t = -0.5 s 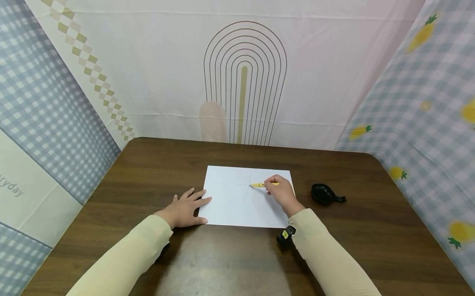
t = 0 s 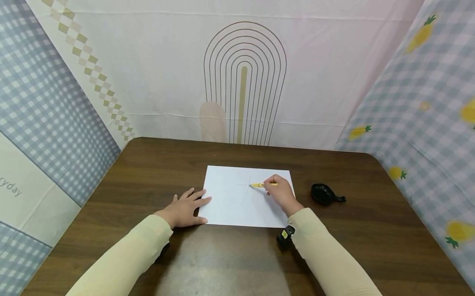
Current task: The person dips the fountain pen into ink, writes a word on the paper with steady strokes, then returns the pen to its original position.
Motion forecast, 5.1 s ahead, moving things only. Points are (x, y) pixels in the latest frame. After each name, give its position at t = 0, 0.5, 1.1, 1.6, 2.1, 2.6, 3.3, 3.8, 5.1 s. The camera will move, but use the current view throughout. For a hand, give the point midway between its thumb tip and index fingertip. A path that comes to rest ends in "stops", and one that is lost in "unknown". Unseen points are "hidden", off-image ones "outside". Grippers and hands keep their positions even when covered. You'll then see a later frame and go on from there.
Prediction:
yellow fountain pen: (263, 185) (264, 187) (265, 189) (267, 192) (270, 195) (273, 198) (277, 200) (280, 201) (287, 194)
right hand: (266, 184) (268, 186) (270, 189) (273, 191) (275, 194) (278, 197) (283, 200) (284, 201) (290, 192)

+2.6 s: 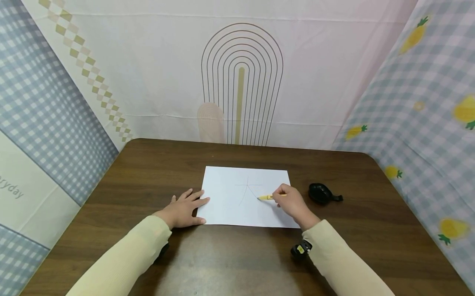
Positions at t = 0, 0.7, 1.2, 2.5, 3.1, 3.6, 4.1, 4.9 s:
yellow fountain pen: (271, 197) (275, 199) (278, 201) (285, 194) (293, 192) (299, 188) (304, 187) (316, 188)
right hand: (276, 196) (280, 199) (282, 200) (288, 192) (295, 190) (301, 188) (308, 187) (321, 189)

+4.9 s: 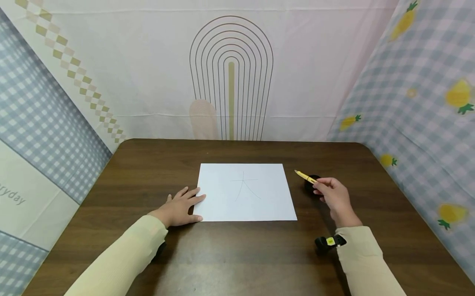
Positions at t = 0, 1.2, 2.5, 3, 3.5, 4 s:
yellow fountain pen: (312, 181) (327, 183) (342, 189) (343, 192) (344, 194) (343, 197)
right hand: (316, 182) (329, 184) (344, 188) (346, 192) (346, 194) (344, 196)

